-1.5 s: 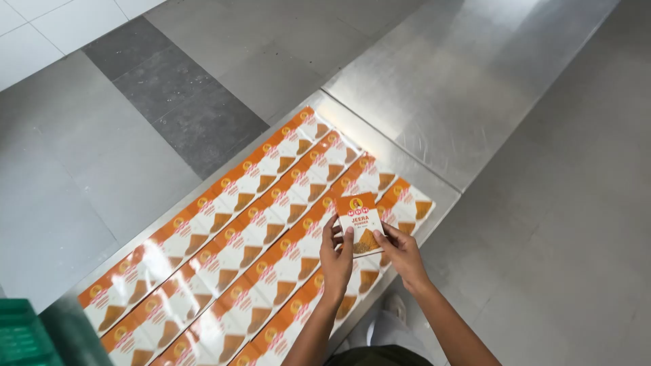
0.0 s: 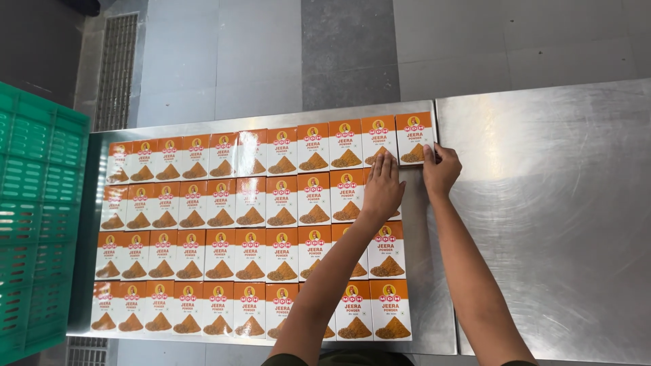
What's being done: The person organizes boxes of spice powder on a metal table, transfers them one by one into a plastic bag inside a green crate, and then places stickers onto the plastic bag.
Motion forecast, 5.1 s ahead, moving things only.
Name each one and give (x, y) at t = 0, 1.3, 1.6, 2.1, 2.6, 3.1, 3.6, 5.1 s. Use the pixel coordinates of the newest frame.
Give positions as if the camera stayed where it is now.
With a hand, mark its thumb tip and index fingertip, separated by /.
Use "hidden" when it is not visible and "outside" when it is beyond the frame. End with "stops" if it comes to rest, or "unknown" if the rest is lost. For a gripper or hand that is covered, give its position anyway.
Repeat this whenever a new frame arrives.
left hand: (404, 182)/(392, 157) (175, 317)/(157, 306) (102, 357)/(81, 347) outside outside (4, 232)/(10, 211) (9, 237)/(9, 210) outside
right hand: (426, 145)/(434, 143) (222, 264)/(225, 252) (139, 303)/(138, 291) (23, 274)/(22, 264) outside outside outside outside

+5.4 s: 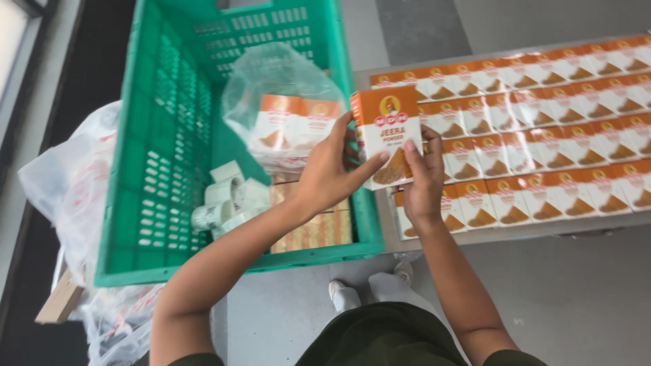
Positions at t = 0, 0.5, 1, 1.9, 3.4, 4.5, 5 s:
orange and white jeera powder box: (390, 135) (499, 167) (624, 183) outside outside outside outside
left hand: (385, 160)/(353, 111) (502, 206)/(470, 144) (618, 205)/(586, 164) outside outside (535, 185)/(526, 165) (549, 179)/(555, 153)
right hand: (413, 144)/(415, 127) (509, 176)/(505, 158) (646, 197)/(632, 181) outside outside (611, 136)/(633, 125) (555, 126)/(563, 114)

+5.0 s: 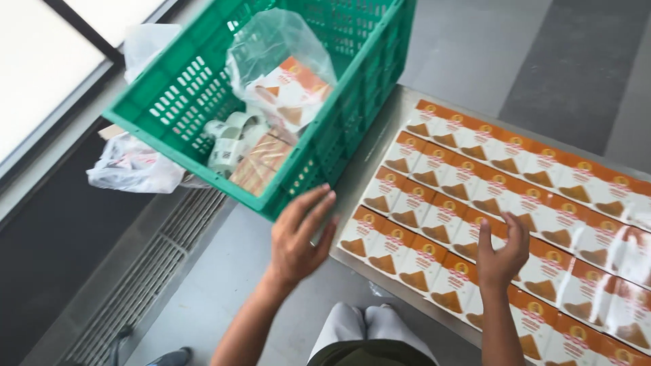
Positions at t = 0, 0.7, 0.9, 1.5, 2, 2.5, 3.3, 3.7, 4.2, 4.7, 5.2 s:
orange and white jeera powder box: (280, 81) (280, 81) (289, 94) (321, 99) (292, 65) (306, 128) outside outside outside outside outside
clear plastic bag of spice boxes: (280, 71) (280, 71) (290, 97) (293, 101) (304, 84) stops
left hand: (335, 217)/(332, 194) (259, 69)/(252, 52) (261, 81)/(266, 67) (255, 68)/(263, 52) (249, 56)/(249, 45) (276, 161)/(286, 128) outside outside outside outside outside
right hand: (484, 221)/(502, 215) (283, 110)/(287, 99) (292, 94)/(297, 81) (331, 115)/(324, 76) (289, 105)/(299, 39) (291, 182)/(296, 113) outside outside outside outside outside

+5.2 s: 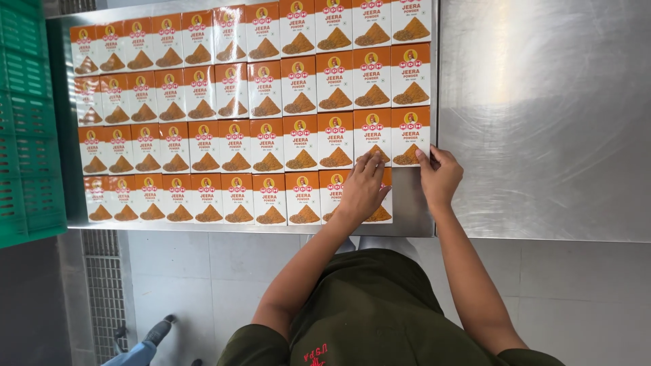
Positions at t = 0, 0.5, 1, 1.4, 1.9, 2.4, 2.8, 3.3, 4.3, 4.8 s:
orange and white jeera powder box: (410, 136) (411, 116) stops
orange and white jeera powder box: hidden hidden hidden hidden hidden outside outside outside outside (78, 286)
left hand: (388, 189)/(380, 160) (341, 181)/(333, 159) (143, 214)/(120, 201) outside outside (6, 100)/(17, 109) outside/(5, 113) outside outside (107, 271)/(96, 238)
right hand: (417, 150)/(430, 146) (413, 149)/(429, 140) (192, 179)/(191, 166) outside outside outside outside outside outside (137, 272)/(154, 252)

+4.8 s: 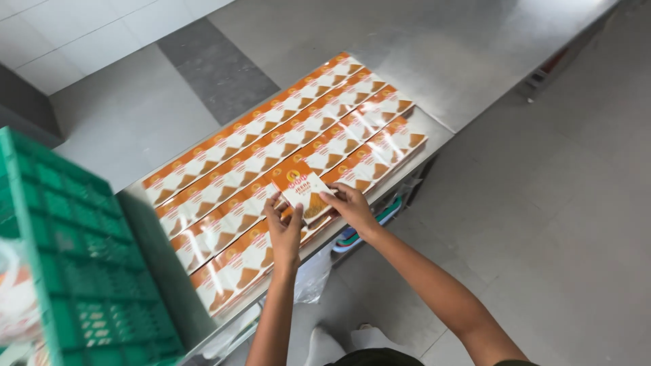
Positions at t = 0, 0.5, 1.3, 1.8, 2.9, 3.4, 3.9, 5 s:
orange and white jeera powder box: (302, 188) (372, 141) (453, 104) (449, 85) (442, 97) stops
orange and white jeera powder box: hidden hidden hidden hidden hidden hidden (14, 204) (69, 240)
clear plastic bag of spice boxes: (14, 285) (14, 285) (14, 285) (14, 285) (14, 285) (14, 285) (14, 285) (41, 221)
left hand: (300, 206)/(279, 194) (364, 171)/(347, 160) (435, 147)/(412, 128) (445, 144)/(415, 128) (398, 173)/(370, 163) (339, 247)/(305, 245) (231, 263)/(197, 264) outside
right hand: (324, 193)/(322, 190) (383, 166)/(380, 165) (456, 133)/(456, 132) (448, 119)/(449, 119) (440, 128)/(445, 113) (352, 162)/(355, 144) (244, 168)/(243, 155) (76, 258)/(59, 234)

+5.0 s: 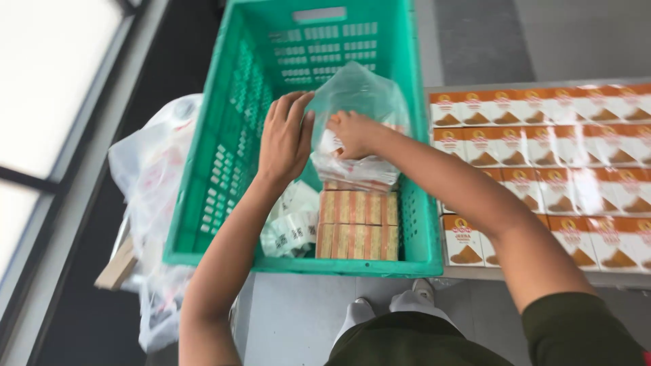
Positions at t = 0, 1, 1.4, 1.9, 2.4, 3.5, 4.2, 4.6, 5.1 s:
orange and white jeera powder box: (341, 140) (332, 105) (457, 194) (634, 301) outside outside outside outside outside
clear plastic bag of spice boxes: (358, 124) (325, 140) (325, 140) (325, 140) hidden hidden hidden hidden hidden
left hand: (312, 115)/(313, 95) (288, 119)/(281, 99) (331, 215)/(323, 192) (588, 318)/(575, 278) outside/(643, 294) outside outside outside outside
right hand: (338, 159)/(333, 129) (328, 155)/(330, 79) (431, 247)/(462, 167) (623, 356)/outside outside outside outside outside outside

